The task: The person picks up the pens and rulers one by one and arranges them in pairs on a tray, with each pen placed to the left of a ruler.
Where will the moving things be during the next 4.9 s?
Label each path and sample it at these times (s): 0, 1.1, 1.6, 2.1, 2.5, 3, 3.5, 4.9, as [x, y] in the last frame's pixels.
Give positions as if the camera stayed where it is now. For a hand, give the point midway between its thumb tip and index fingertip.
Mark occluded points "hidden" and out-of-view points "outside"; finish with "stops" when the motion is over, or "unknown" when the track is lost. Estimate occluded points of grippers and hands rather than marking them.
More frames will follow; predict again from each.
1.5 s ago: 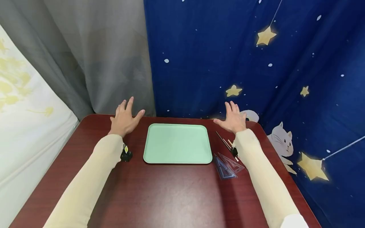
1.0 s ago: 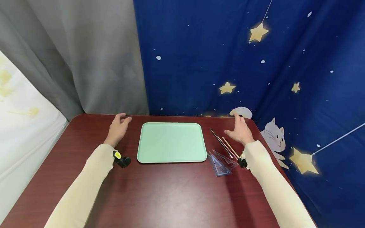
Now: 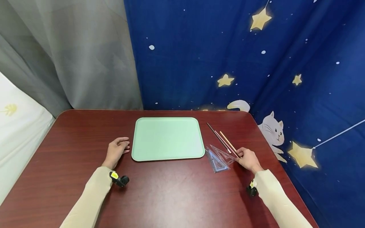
red pencil: [226, 143] [225, 147] [225, 148] [206, 144] [185, 140] [164, 139] [147, 139] [140, 140]
left hand: [124, 140] [129, 148] stops
right hand: [234, 157] [235, 162] [230, 161] [209, 159] [187, 154] [162, 153] [142, 153] [139, 154]

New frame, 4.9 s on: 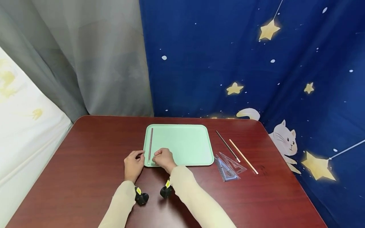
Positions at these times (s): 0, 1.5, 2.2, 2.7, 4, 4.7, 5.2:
blue transparent triangle ruler: [226, 171] [222, 166] [223, 167] [224, 169] [212, 160] [194, 156] [175, 150]
right hand: [150, 158] [220, 171] [224, 174] [226, 174] [215, 161] [198, 158] [179, 152]

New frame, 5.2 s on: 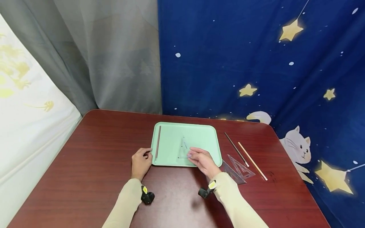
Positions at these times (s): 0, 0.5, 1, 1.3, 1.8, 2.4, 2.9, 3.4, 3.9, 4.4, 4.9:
blue transparent triangle ruler: [184, 150] [171, 147] [164, 148] stops
right hand: [187, 153] [173, 150] [166, 151] [165, 152] [167, 154] [169, 153] [177, 154] [187, 155] [193, 157] [202, 158] [214, 158]

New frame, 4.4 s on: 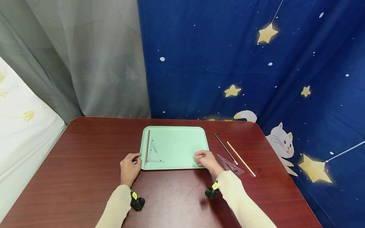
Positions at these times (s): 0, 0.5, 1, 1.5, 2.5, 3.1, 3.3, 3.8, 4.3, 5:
black pencil: [225, 148] [225, 148] [225, 148] [225, 148] [225, 147] [226, 149] [226, 149] [220, 151] [219, 152] [209, 148]
right hand: [192, 159] [204, 159] [213, 157] [224, 156] [229, 159] [229, 160] [229, 160] [220, 161] [217, 161] [207, 158]

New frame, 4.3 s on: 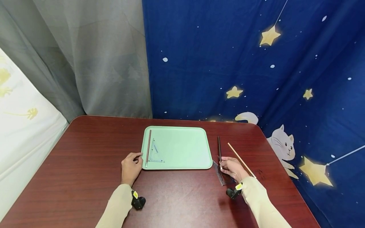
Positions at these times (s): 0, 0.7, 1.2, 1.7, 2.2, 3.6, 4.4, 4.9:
black pencil: [220, 153] [210, 149] [199, 148] [187, 148] [179, 148] [168, 148] stops
right hand: [218, 162] [208, 159] [195, 159] [184, 159] [176, 159] [165, 159] [166, 158] [172, 156]

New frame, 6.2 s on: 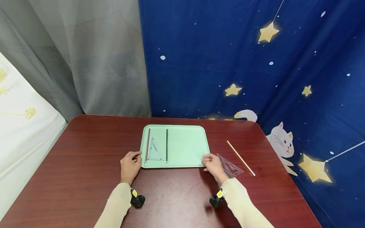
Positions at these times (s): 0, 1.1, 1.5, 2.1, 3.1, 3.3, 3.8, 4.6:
right hand: [199, 160] [227, 166] [230, 169] [229, 170] [229, 174] [229, 174] [231, 170] [229, 167]

